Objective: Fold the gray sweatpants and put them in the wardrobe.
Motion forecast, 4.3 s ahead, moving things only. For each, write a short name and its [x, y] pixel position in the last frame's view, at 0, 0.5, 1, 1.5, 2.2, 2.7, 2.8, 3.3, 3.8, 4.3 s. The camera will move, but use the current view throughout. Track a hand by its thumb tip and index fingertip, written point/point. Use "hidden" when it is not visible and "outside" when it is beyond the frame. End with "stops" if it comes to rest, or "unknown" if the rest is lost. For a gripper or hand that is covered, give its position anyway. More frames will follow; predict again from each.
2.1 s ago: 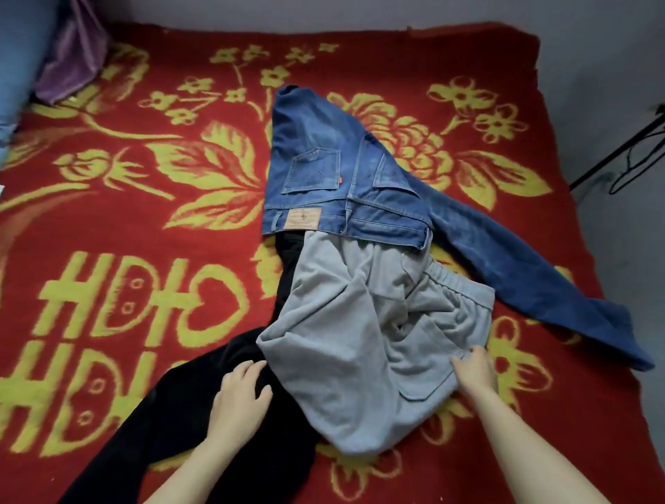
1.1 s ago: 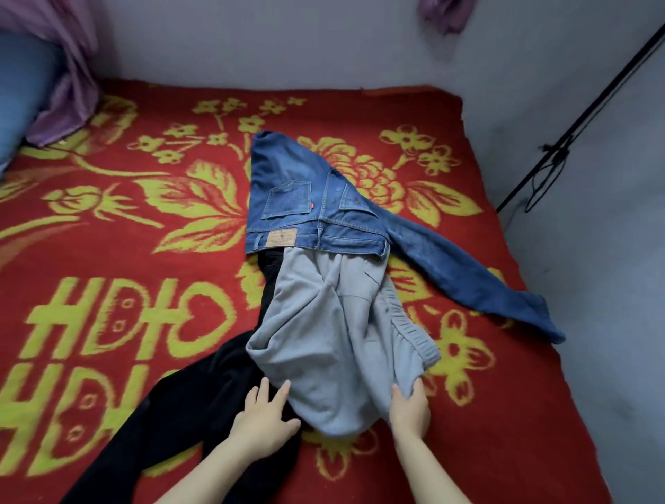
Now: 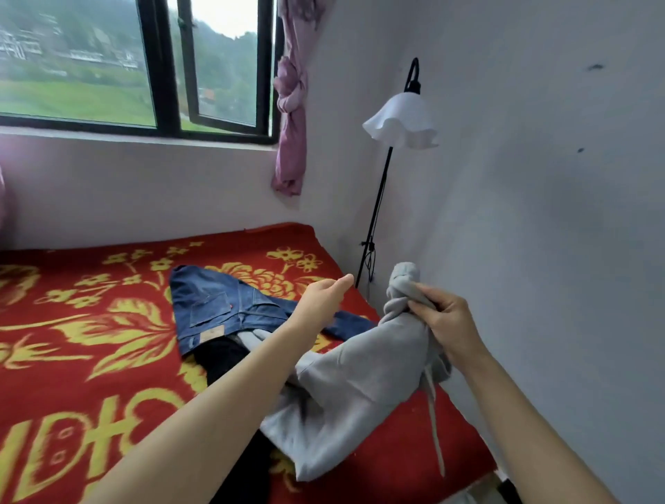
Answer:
gray sweatpants: [353, 385] [346, 422] [289, 420] [201, 420] [127, 498] outside outside outside outside outside
left hand: [352, 275]/[352, 289] [340, 346]/[339, 345] [251, 353]/[293, 328] outside outside outside outside outside outside outside
right hand: [407, 302]/[397, 288] [356, 377]/[342, 353] [331, 396]/[341, 359] [258, 282]/[262, 274] [144, 367]/[158, 364] outside outside outside outside outside

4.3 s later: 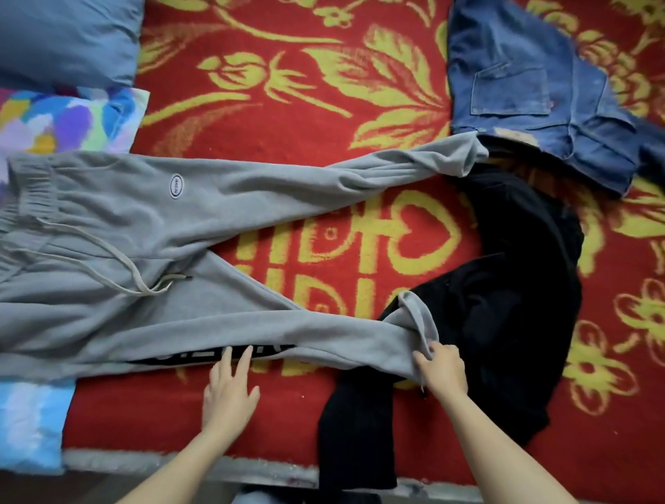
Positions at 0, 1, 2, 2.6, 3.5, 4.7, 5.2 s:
gray sweatpants: [203, 265] [212, 282] [212, 283] [217, 284] [229, 230] [246, 227] [260, 220]
left hand: [256, 380]/[244, 339] [235, 404]/[247, 358] [178, 446]/[198, 419] [267, 368]/[260, 358] [274, 201]/[274, 167] [253, 235]/[266, 196] [267, 218]/[257, 180]
right hand: [417, 351]/[422, 353] [439, 385]/[468, 375] [481, 376]/[489, 369] [474, 307]/[488, 297] [460, 204]/[450, 188] [479, 251]/[468, 231] [540, 132]/[533, 117]

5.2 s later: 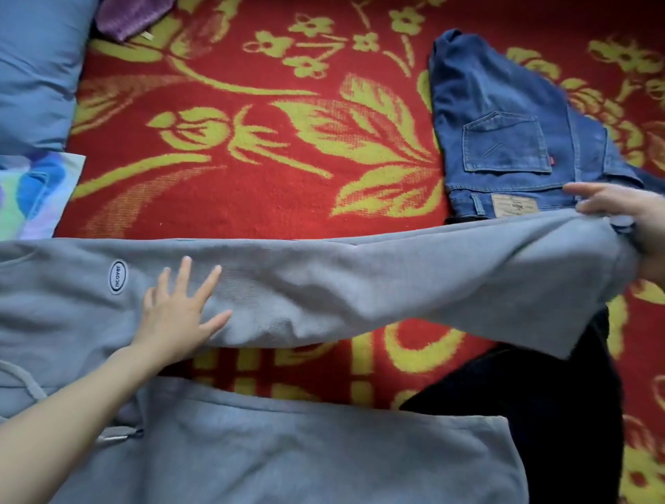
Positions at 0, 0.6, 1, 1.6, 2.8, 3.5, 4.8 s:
gray sweatpants: [208, 348] [214, 352] [195, 362] [192, 393] [172, 374] [67, 466] [170, 483]
left hand: [228, 311]/[214, 263] [230, 354]/[209, 328] [159, 382]/[144, 317] [106, 386]/[74, 342] outside outside outside
right hand: [566, 205]/[554, 186] [474, 330]/[508, 304] [562, 321]/[564, 303] [396, 337]/[396, 298] [210, 289]/[196, 225] [259, 428]/[236, 400] outside

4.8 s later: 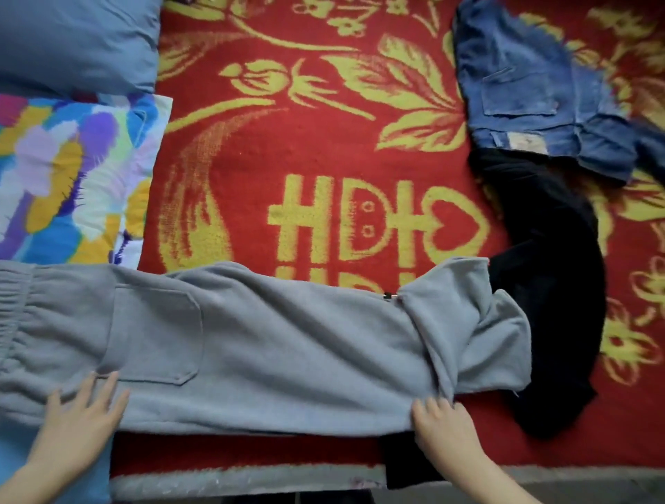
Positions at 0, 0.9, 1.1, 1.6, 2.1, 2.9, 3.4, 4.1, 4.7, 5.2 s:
gray sweatpants: [265, 348] [308, 349] [305, 348] [317, 345] [325, 343] [253, 344] [233, 343] [266, 340] [207, 334] [213, 342]
left hand: [94, 415]/[128, 376] [314, 427]/[328, 385] [314, 426]/[325, 385] [325, 418]/[323, 385] [360, 421]/[356, 383] [293, 358]/[314, 367] [313, 391]/[307, 339] [369, 417]/[356, 354] [233, 462]/[203, 405] [262, 430]/[247, 378]
right hand: [423, 445]/[435, 431] [499, 391]/[552, 388] [521, 387]/[547, 409] [494, 360]/[494, 361] [545, 380]/[548, 374] [341, 433]/[340, 378] [410, 389]/[429, 353] [412, 365]/[429, 363] [306, 381]/[312, 357] [312, 367]/[309, 353]

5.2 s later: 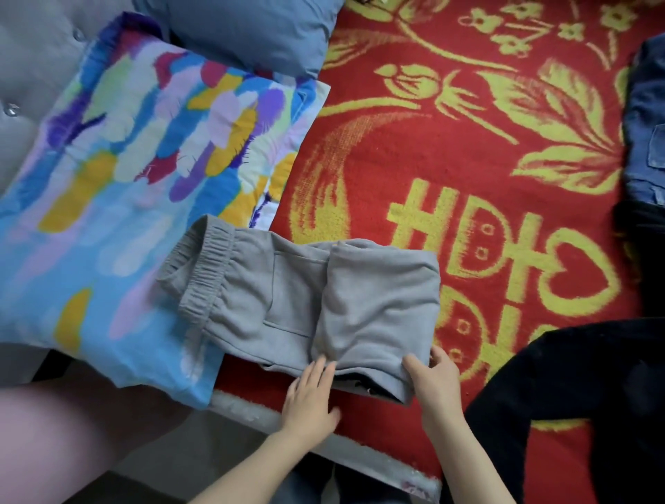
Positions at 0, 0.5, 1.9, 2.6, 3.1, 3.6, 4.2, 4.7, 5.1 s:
gray sweatpants: [312, 307] [244, 292] [240, 276] outside hidden hidden hidden outside outside
left hand: [334, 398]/[330, 348] [269, 415]/[265, 385] [238, 359]/[246, 316] outside outside unknown
right hand: [403, 358]/[401, 345] [241, 349]/[252, 321] [299, 333]/[283, 298] outside unknown

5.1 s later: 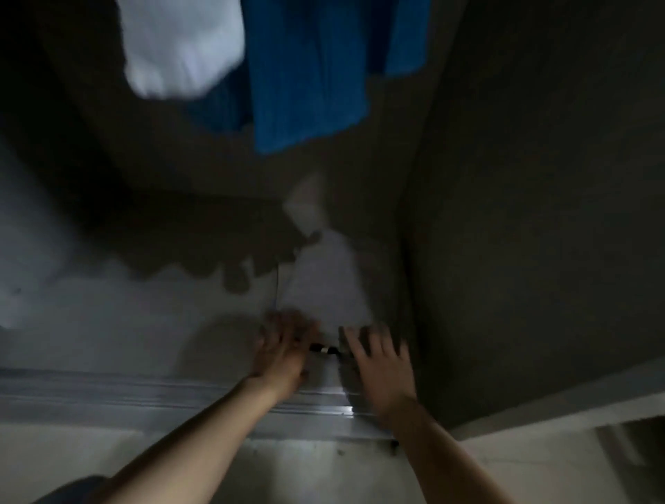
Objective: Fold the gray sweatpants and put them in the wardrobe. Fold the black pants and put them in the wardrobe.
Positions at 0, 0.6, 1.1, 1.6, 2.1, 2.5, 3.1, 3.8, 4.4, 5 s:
gray sweatpants: [332, 296] [337, 302] [351, 264] [352, 251] [352, 251] [352, 251] [352, 251] hidden hidden hidden
left hand: [305, 368]/[313, 316] [317, 394]/[310, 342] [341, 339]/[332, 294] [333, 348]/[322, 314] [335, 377]/[335, 341] unknown
right hand: [359, 359]/[345, 324] [333, 382]/[333, 337] [349, 329]/[350, 288] [351, 341]/[355, 310] [400, 471]/[388, 382] unknown

